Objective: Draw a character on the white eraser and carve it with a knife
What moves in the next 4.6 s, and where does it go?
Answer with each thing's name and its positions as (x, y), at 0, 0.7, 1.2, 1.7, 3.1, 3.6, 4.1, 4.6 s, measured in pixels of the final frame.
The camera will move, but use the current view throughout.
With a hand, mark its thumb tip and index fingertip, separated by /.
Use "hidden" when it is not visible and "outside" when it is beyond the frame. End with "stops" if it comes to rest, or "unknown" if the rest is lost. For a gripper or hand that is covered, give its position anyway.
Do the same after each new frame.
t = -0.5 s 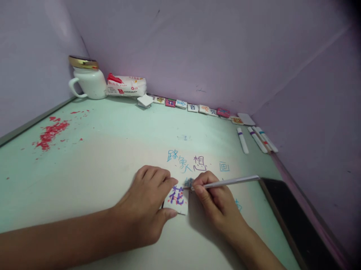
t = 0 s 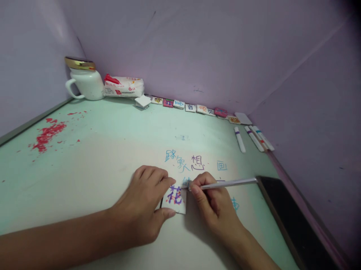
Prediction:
silver carving knife: (221, 184) (223, 183) (224, 183) (220, 172) (222, 183) stops
right hand: (194, 185)/(193, 195) (197, 182)/(196, 186) (198, 184)/(193, 192) (208, 168)/(202, 176) (194, 183)/(190, 192) (193, 183)/(191, 193) stops

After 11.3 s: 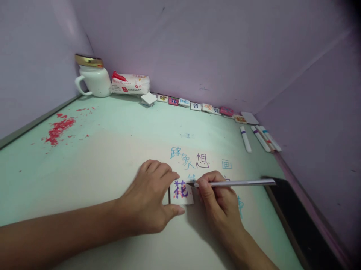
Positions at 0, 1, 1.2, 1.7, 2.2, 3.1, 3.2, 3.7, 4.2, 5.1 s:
silver carving knife: (231, 183) (226, 186) (228, 187) (227, 186) (226, 188) (228, 190) (228, 191) (226, 191) (225, 192) (231, 190)
right hand: (202, 180)/(199, 191) (195, 183)/(193, 191) (196, 183)/(194, 191) (195, 182)/(194, 190) (194, 182)/(193, 192) (195, 184)/(193, 192) (194, 184)/(192, 192) (192, 182)/(191, 192) (190, 184)/(190, 193) (199, 183)/(195, 191)

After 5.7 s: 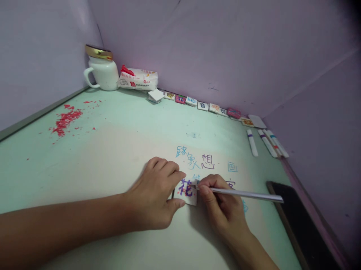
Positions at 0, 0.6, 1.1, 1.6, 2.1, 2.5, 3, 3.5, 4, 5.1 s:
silver carving knife: (237, 193) (238, 196) (238, 195) (238, 195) (240, 183) (238, 184) (236, 189) (234, 191) (234, 193) (233, 179)
left hand: (180, 198)/(186, 183) (180, 197)/(186, 182) (181, 197)/(186, 182) (180, 197)/(186, 182) (180, 197)/(188, 182) (183, 201)/(185, 183) (183, 205)/(183, 185) (185, 206)/(183, 185) (185, 205)/(183, 185) (181, 197)/(187, 182)
right hand: (202, 186)/(200, 194) (202, 189)/(201, 196) (202, 188)/(199, 194) (203, 188)/(201, 195) (210, 179)/(205, 185) (206, 178)/(201, 187) (201, 181)/(199, 186) (198, 182)/(198, 189) (197, 184)/(197, 191) (205, 175)/(201, 185)

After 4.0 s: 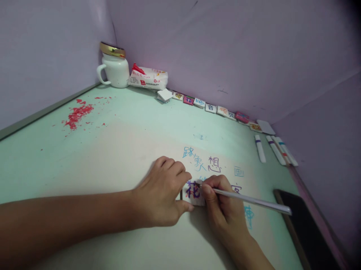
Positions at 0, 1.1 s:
silver carving knife: (244, 197) (242, 184)
left hand: (191, 205)/(189, 186) (187, 198)/(194, 183)
right hand: (205, 185)/(204, 192) (213, 177)/(208, 187)

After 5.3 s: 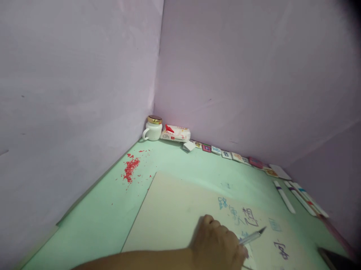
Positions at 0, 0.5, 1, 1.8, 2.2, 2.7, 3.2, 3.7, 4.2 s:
white eraser with purple character: (246, 259) (244, 253) (200, 230) hidden hidden hidden hidden hidden hidden
silver carving knife: (248, 239) (239, 239) hidden hidden hidden hidden hidden hidden hidden
white and red tissue pack: (176, 133) (176, 133) (176, 133) (176, 136) (176, 135) (182, 149) (183, 167) (182, 168) (180, 170)
small yellow printed packet: hidden hidden (234, 142) (209, 136) (206, 136) (194, 129) (182, 152) (183, 160) (179, 164)
left hand: (244, 254)/(230, 249) (233, 249)/(223, 240) (192, 148)/(188, 146) (175, 140)/(175, 137) (172, 139)/(171, 136) (176, 145)/(175, 147) (171, 155)/(171, 159) (170, 153)/(172, 156) (170, 155)/(179, 158)

